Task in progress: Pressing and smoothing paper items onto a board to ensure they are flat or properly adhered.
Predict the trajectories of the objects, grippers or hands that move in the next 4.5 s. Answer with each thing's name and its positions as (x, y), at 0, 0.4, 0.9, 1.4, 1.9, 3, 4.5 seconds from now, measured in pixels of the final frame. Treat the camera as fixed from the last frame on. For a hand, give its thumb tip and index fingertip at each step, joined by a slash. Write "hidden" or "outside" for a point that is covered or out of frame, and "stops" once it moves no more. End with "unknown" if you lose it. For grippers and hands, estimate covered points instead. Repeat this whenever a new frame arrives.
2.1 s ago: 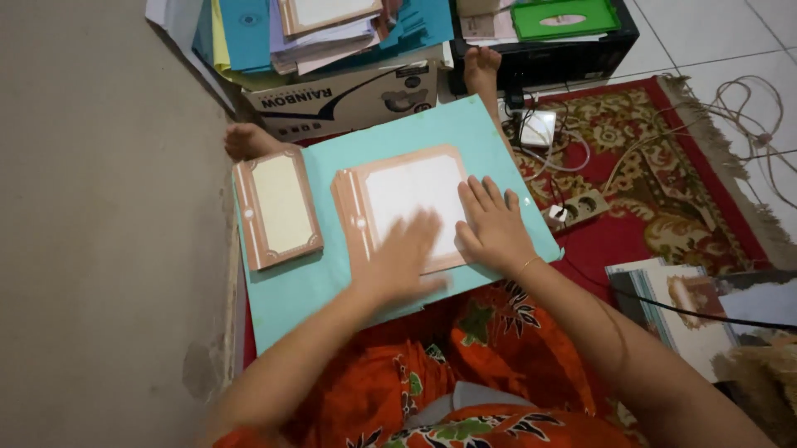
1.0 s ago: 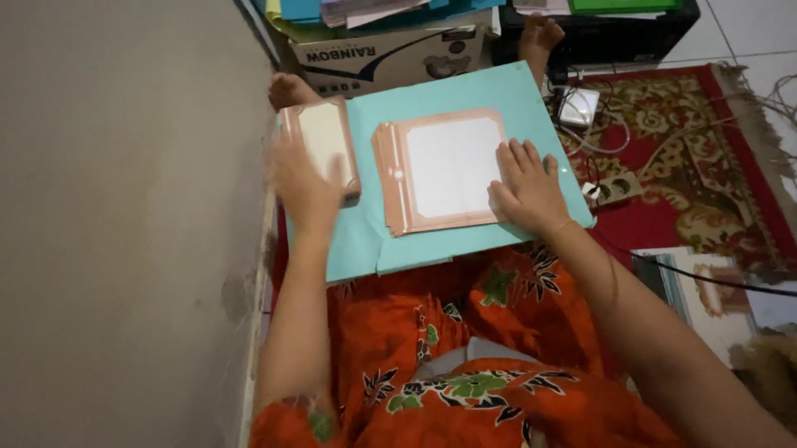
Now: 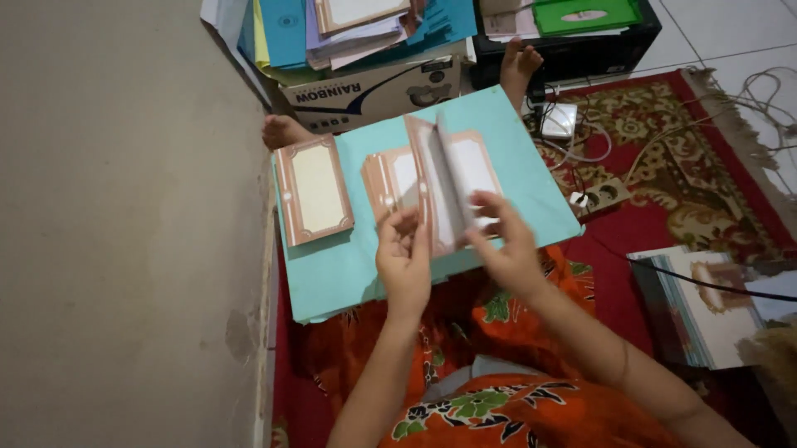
left hand: (426, 226)/(414, 206) (408, 205)/(395, 178) (430, 196)/(399, 174) (428, 196)/(398, 175) (426, 193)/(399, 174) (426, 194)/(399, 173) (422, 188)/(395, 171)
right hand: (464, 231)/(474, 191) (504, 198)/(509, 182) (463, 206)/(448, 185) (445, 222)/(443, 189) (445, 225)/(440, 192) (429, 184)/(432, 155) (467, 236)/(468, 203)

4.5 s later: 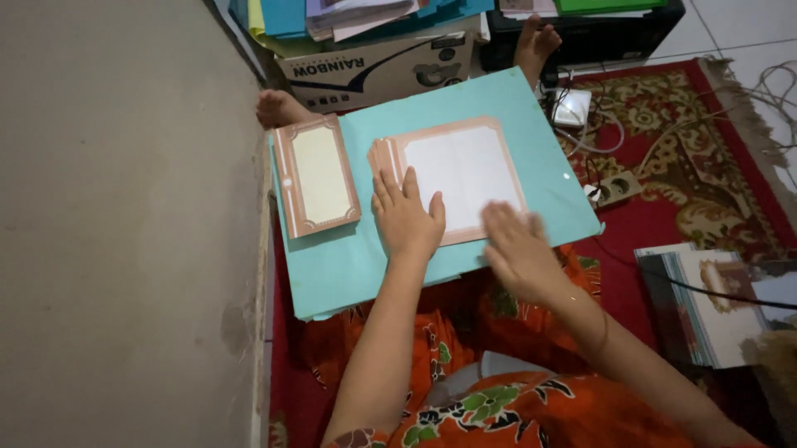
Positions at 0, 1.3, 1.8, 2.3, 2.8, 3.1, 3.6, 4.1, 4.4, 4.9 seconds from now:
right hand: (483, 245)/(483, 209) (457, 241)/(457, 204) (457, 225)/(455, 191) (450, 208)/(452, 177) (451, 226)/(449, 190) (444, 186)/(446, 156) (439, 163)/(443, 134) (486, 233)/(495, 198) (441, 163)/(445, 136) (442, 174)/(444, 144)

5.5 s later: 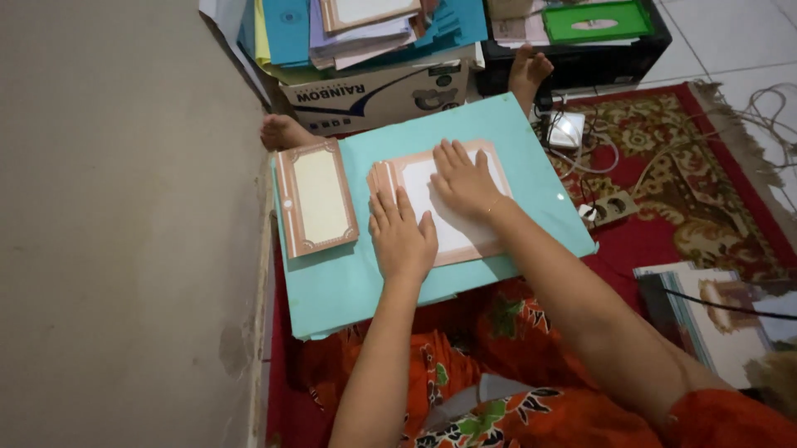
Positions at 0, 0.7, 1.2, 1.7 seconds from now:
left hand: (428, 215)/(398, 192) (441, 225)/(413, 197) (470, 220)/(459, 182) (463, 215)/(454, 176)
right hand: (434, 179)/(437, 154) (497, 214)/(503, 181) (500, 215)/(500, 183) (504, 217)/(506, 182)

